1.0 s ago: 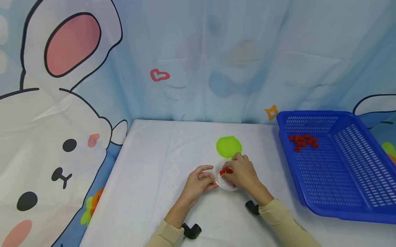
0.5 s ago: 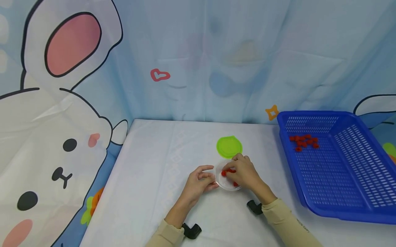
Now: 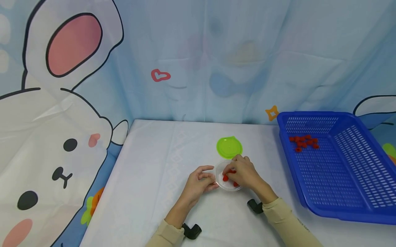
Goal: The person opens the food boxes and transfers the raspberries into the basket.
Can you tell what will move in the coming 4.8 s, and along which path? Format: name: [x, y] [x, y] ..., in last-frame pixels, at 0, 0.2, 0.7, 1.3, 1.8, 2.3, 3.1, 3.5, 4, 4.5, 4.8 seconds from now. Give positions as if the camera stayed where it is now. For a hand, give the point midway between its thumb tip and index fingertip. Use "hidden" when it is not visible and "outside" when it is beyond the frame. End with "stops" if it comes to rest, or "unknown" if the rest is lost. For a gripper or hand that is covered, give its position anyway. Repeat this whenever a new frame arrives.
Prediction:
red raspberry: [225, 178] [225, 178] [225, 173] [258, 154] [302, 131] [296, 140] hidden hidden hidden hidden hidden
right hand: [236, 173] [236, 174] [237, 172] [269, 154] [310, 132] [307, 141] [296, 132] [277, 142] [246, 164] [245, 179] [245, 181]

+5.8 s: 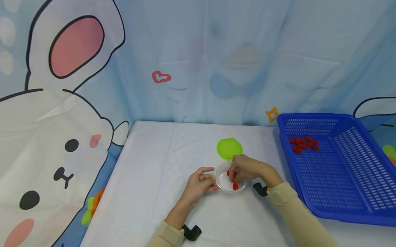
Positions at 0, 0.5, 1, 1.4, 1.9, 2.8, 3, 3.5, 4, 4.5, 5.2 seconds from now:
red raspberry: [234, 178] [229, 177] [231, 166] [238, 159] [280, 137] [315, 148] [311, 149] stops
right hand: [244, 179] [238, 176] [243, 165] [249, 157] [290, 135] unknown

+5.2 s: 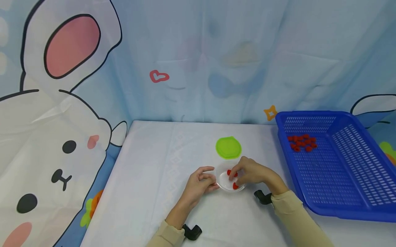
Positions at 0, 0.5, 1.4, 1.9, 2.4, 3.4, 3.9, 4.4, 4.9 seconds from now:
red raspberry: [235, 186] [235, 185] [227, 176] [238, 159] [274, 140] [292, 137] [292, 139] hidden hidden
right hand: [244, 180] [245, 182] [238, 173] [250, 157] [286, 138] [304, 134] [304, 133] [300, 124] [278, 138]

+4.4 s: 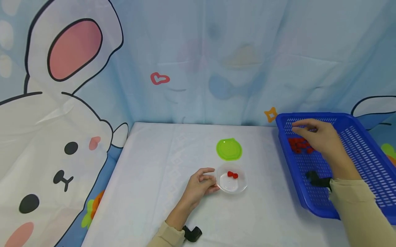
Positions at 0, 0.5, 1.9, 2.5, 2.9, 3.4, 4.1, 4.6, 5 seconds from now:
red raspberry: [235, 176] [235, 176] [235, 176] [234, 175] [229, 174] [235, 167] [297, 134] [304, 141] [303, 145]
right hand: [300, 126] [278, 140] [241, 175] [238, 174] [239, 173] [245, 167] [305, 135] [315, 142] [315, 146]

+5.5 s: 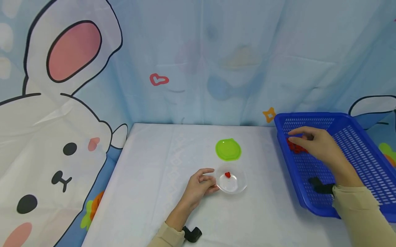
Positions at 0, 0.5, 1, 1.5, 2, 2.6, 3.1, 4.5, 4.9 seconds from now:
red raspberry: [228, 174] [228, 174] [228, 174] [228, 174] [228, 178] [226, 178] [230, 172] [314, 128] [316, 135]
right hand: [297, 136] [262, 151] [243, 167] [240, 174] [240, 177] [238, 178] [242, 172] [324, 129] [329, 134]

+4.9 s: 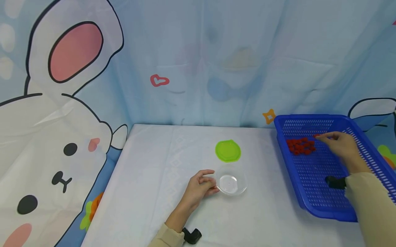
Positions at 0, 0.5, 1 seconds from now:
red raspberry: [316, 137] [315, 145] [314, 146]
right hand: [328, 136] [331, 147] [331, 147]

